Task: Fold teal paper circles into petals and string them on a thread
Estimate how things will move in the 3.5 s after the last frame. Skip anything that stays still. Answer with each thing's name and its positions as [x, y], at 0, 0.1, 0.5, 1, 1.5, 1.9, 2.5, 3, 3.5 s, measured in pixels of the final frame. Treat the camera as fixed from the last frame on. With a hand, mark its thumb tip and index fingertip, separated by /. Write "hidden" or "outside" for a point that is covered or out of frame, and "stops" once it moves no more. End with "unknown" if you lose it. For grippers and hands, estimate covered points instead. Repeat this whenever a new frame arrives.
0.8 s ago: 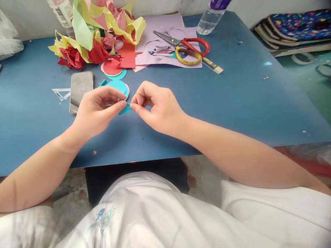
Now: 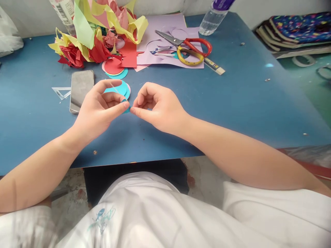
folded teal paper circle: [126, 106] [125, 104] [125, 104] [124, 102] [84, 74] [124, 101] [131, 99] [128, 108] [126, 106]
thin white wire thread: hidden hidden hidden hidden hidden [139, 105] [138, 101] [138, 109] [139, 96]
left hand: [129, 107]/[122, 86] [132, 111]/[125, 87] [138, 114]/[131, 100] [138, 114]/[132, 95] [120, 83]/[94, 50] [144, 96]/[131, 85] [130, 107]/[135, 100] [133, 116]/[128, 97] [135, 112]/[127, 98]
right hand: [123, 114]/[141, 108] [123, 113]/[143, 109] [132, 109]/[146, 112] [127, 116]/[144, 106] [125, 120]/[135, 119] [135, 105]/[132, 109] [125, 115]/[137, 101] [135, 111]/[136, 111] [135, 104]/[133, 103]

